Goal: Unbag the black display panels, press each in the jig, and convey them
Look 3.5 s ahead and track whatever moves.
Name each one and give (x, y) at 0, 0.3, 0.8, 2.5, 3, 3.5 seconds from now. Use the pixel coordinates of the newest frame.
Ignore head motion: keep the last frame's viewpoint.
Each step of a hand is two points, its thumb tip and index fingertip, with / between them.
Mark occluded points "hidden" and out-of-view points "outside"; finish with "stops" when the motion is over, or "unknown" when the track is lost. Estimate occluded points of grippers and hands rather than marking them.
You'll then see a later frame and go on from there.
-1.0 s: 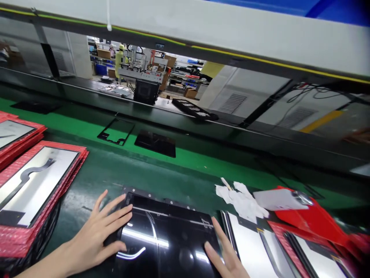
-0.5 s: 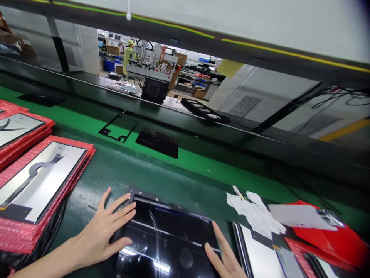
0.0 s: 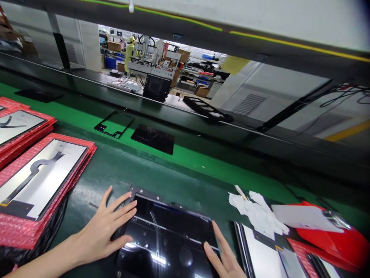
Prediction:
black display panel: (169, 243) (170, 247) (171, 250) (151, 240) (150, 242) (160, 243)
left hand: (127, 233)/(138, 210) (122, 225)/(134, 205) (123, 249)/(138, 215) unknown
right hand: (208, 238)/(213, 221) (206, 239)/(214, 222) (204, 241)/(216, 227) (205, 228)/(211, 217) outside/(216, 245) (208, 253)/(207, 229)

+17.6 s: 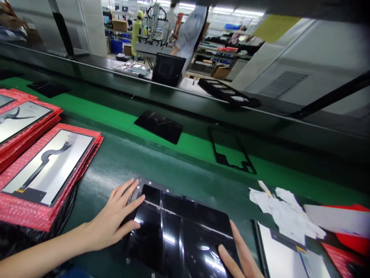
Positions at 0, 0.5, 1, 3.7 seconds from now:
black display panel: (180, 236) (183, 246) (183, 245) (170, 240)
left hand: (134, 219)/(144, 197) (131, 220)/(148, 207) (134, 235)/(148, 206) (127, 236)/(137, 211)

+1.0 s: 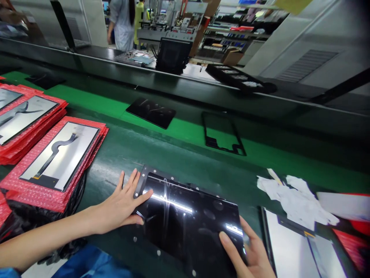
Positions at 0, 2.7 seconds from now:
black display panel: (188, 225) (176, 222)
left hand: (141, 217)/(154, 191) (135, 218)/(144, 196)
right hand: (225, 231)/(237, 214) (253, 234)/(244, 218)

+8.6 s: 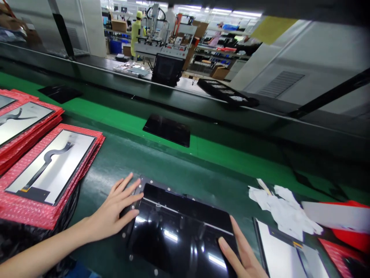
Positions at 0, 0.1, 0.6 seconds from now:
black display panel: (180, 234) (183, 237) (187, 243)
left hand: (134, 212)/(145, 194) (132, 209)/(144, 192) (136, 233)/(149, 203)

